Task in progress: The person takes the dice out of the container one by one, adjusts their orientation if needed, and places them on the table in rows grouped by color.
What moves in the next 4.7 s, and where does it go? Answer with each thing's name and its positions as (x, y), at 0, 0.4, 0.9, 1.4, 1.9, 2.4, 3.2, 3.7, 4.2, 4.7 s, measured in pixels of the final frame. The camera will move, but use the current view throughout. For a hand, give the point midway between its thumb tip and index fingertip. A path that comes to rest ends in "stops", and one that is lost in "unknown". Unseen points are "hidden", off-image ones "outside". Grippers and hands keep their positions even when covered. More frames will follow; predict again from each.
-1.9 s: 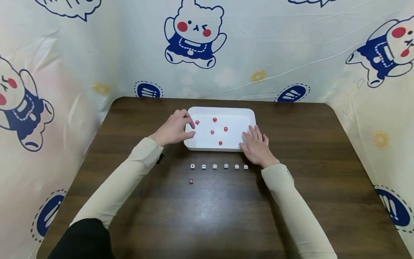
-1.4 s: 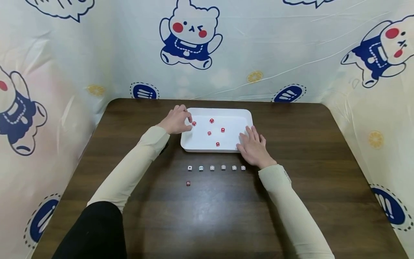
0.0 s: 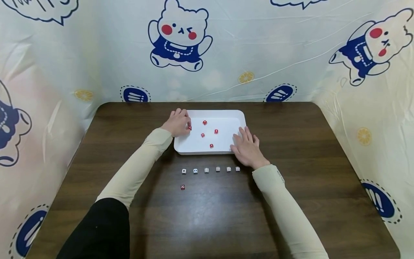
red die: (190, 127) (191, 129) (191, 129) (191, 130) (191, 131) (189, 135) (189, 145) (189, 153) (189, 164) (191, 173)
left hand: (183, 130) (184, 131) (184, 132) (185, 132) (185, 134) (183, 137) (182, 147) (181, 155) (182, 166) (183, 175)

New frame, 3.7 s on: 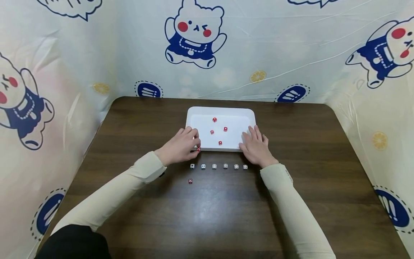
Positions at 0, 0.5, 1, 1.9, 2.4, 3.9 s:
red die: (199, 149) (199, 159) (201, 168) (202, 177) stops
left hand: (191, 150) (191, 161) (192, 169) (194, 178) (195, 180) (198, 169)

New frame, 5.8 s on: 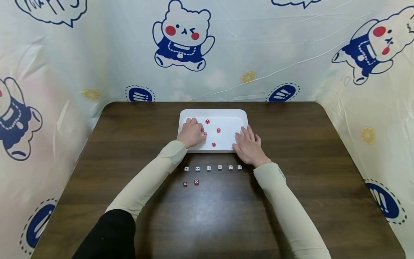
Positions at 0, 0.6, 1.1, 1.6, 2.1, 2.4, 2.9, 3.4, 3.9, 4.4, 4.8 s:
small red die: (205, 134) (205, 134) (205, 133) (205, 134) (205, 134) (206, 134) (205, 135) (204, 138) (205, 144) (203, 153) (205, 161)
left hand: (197, 135) (198, 135) (198, 136) (198, 136) (197, 136) (198, 136) (197, 138) (196, 141) (197, 146) (196, 155) (197, 163)

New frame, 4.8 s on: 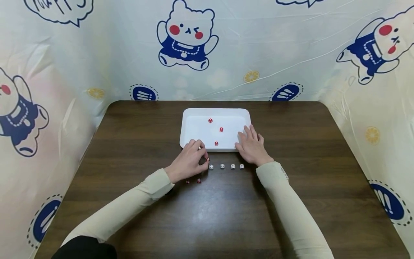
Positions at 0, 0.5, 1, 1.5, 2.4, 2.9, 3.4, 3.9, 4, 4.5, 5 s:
small red die: (208, 160) (209, 167) (210, 172) (210, 176) stops
left hand: (200, 161) (201, 169) (202, 174) (203, 177) (202, 178) (202, 178) (202, 179) (202, 179) (202, 178) (200, 168) (200, 149)

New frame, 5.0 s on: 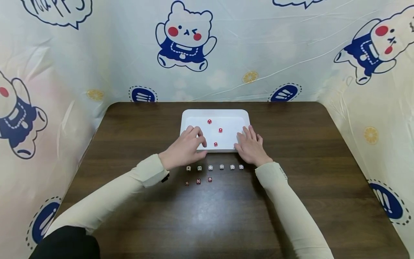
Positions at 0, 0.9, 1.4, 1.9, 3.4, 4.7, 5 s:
left hand: (199, 150) (204, 120) (204, 115) (203, 116) (203, 124) stops

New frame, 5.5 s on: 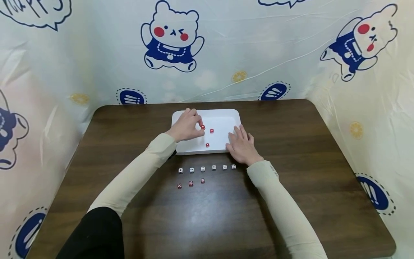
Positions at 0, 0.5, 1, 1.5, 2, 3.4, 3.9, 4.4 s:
red die: (203, 127) (206, 137) (205, 151) (208, 163) (212, 172) (214, 178) stops
left hand: (195, 130) (198, 139) (197, 152) (200, 165) (202, 173) (205, 179) (205, 179) (204, 163)

